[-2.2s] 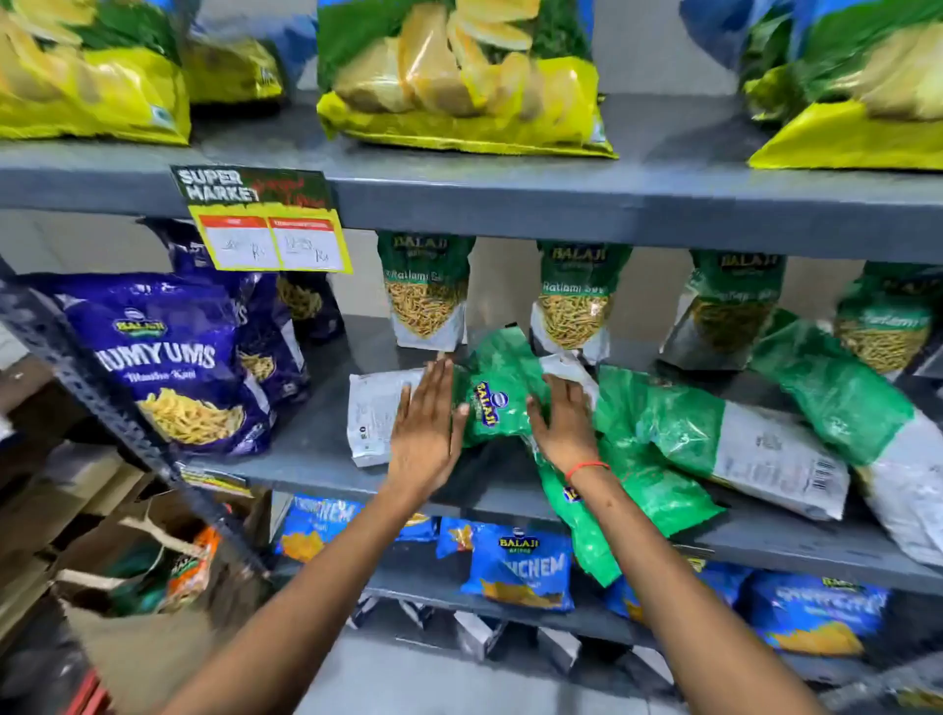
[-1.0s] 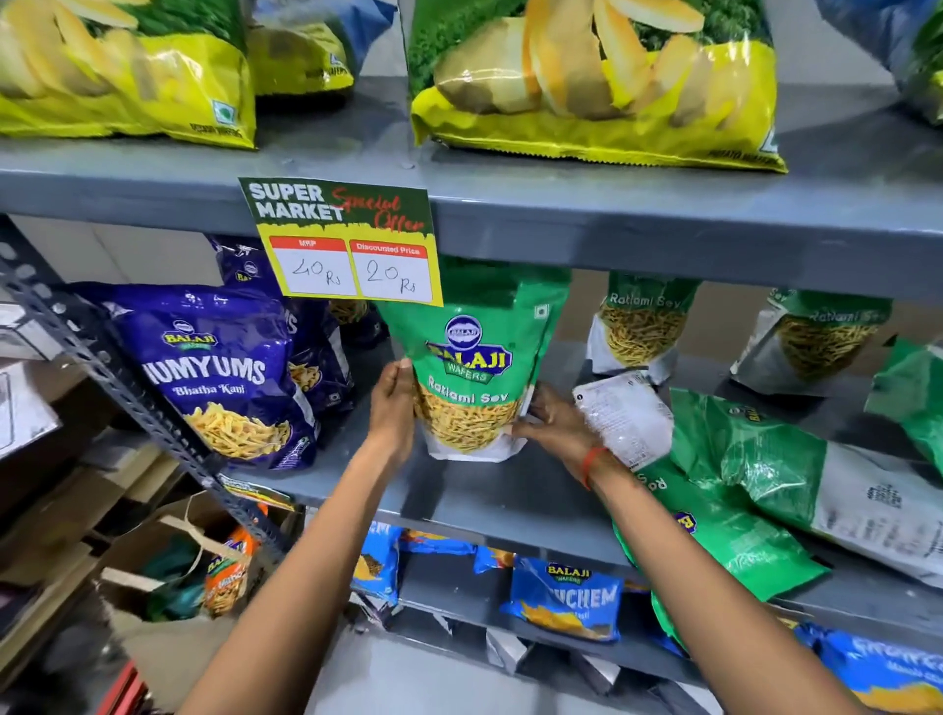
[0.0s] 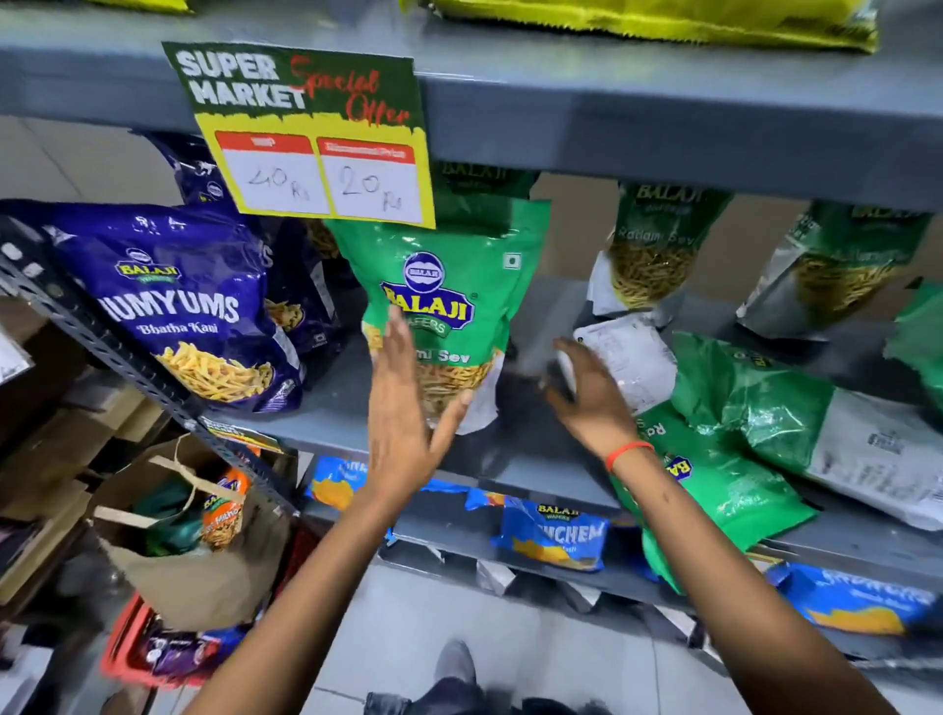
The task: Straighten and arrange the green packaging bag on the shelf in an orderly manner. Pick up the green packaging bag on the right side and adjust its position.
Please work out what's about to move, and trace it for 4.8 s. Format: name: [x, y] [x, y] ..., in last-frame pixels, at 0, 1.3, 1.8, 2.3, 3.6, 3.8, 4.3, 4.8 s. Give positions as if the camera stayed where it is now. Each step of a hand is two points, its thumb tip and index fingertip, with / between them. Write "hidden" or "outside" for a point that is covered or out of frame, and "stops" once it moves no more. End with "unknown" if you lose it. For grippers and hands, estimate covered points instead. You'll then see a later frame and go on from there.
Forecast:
green Balaji Ratlami Sev bag: [438, 317] [419, 320] stops
green Balaji Ratlami Sev bag: [678, 442] [662, 325] [659, 323] [661, 345] [683, 353] stops
green Balaji Ratlami Sev bag: [818, 431] [818, 431] [818, 431] [818, 431] [817, 388] [825, 381] [848, 363] [848, 361]
left hand: [466, 385]/[398, 318] [618, 328]/[614, 330] [631, 419]/[599, 352] [667, 436]/[594, 361] [813, 451]/[796, 436] [817, 418]/[807, 398] [809, 364]/[830, 364] [790, 373]/[792, 372]
right hand: [548, 383]/[555, 343] [709, 421]/[725, 364] [675, 416]/[693, 370] [708, 448]/[719, 389] [941, 447]/[932, 420] outside [931, 404]/[932, 376] [929, 412]/[931, 408]

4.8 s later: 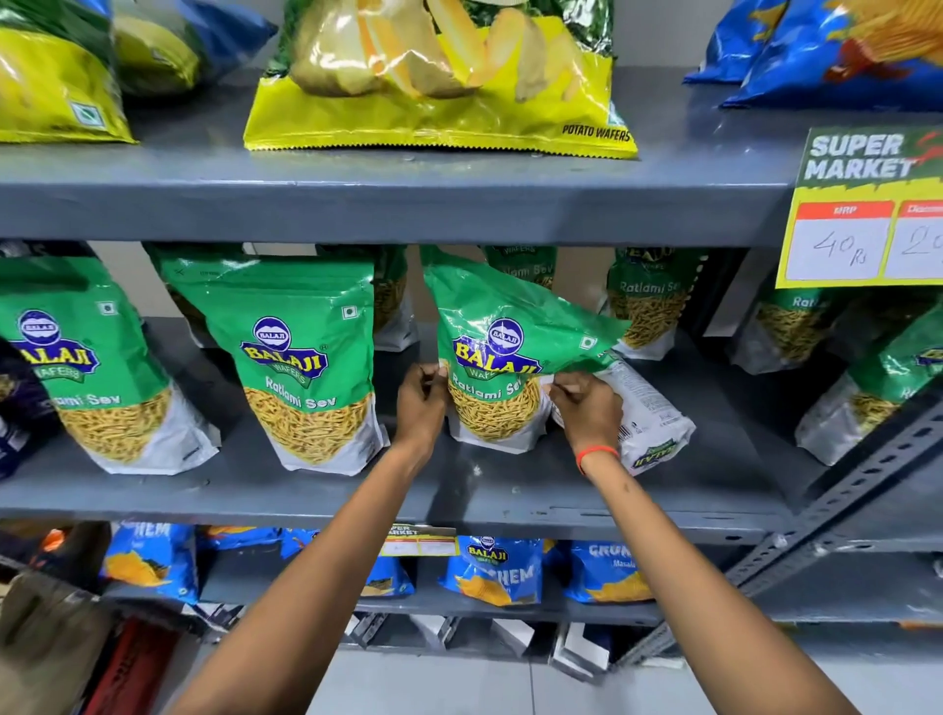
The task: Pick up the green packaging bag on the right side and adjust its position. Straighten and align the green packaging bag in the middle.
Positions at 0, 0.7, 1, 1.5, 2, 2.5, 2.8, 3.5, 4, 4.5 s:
green Balaji Ratlami Sev bag: [637, 410] [637, 410] [637, 410] [637, 410] [637, 410] [634, 403] [628, 397] [659, 419] [667, 381] [672, 348]
left hand: [442, 373]/[446, 372] [443, 359]/[445, 365] [443, 358]/[445, 364] [436, 358]/[435, 363] [446, 389]/[462, 392] [486, 399]/[474, 396] [559, 429]/[553, 423] [578, 465]/[596, 460] [609, 427]/[610, 417] [612, 359]/[625, 360]
right hand: [548, 388]/[553, 385] [548, 386]/[550, 373] [547, 383]/[551, 375] [573, 391]/[574, 397] [557, 403]/[557, 397] [573, 416]/[578, 395] [581, 423]/[574, 399] [615, 457]/[612, 449] [723, 367]/[713, 359] [745, 357]/[739, 346]

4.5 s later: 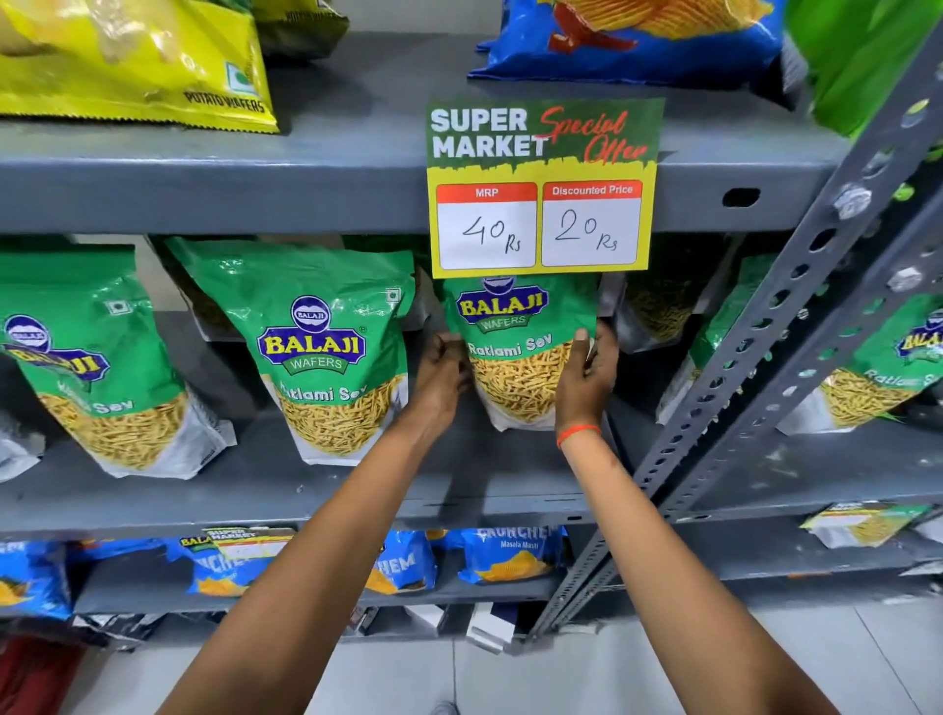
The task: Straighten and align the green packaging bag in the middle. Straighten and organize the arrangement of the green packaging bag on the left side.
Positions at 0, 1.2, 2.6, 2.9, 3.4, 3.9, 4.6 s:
green Balaji Ratlami Sev bag: [12, 445] [12, 445] [12, 445] [12, 445] [12, 445] [12, 445] outside
green Balaji Ratlami Sev bag: [77, 366] [77, 366] [77, 366] [77, 366] [83, 366] [133, 362] [119, 363]
green Balaji Ratlami Sev bag: [317, 354] [317, 354] [346, 356] [336, 355] stops
green Balaji Ratlami Sev bag: [519, 332] [534, 353] [548, 357] stops
left hand: [458, 345]/[466, 346] [512, 425]/[484, 375] [325, 443]/[294, 404] [284, 411]/[233, 373] [104, 401]/[16, 372] [108, 454]/[85, 404] outside
right hand: [579, 340]/[578, 328] [570, 389]/[588, 384] [375, 405]/[405, 394] [354, 393]/[398, 370] [151, 401]/[204, 366] [126, 418]/[183, 399] outside

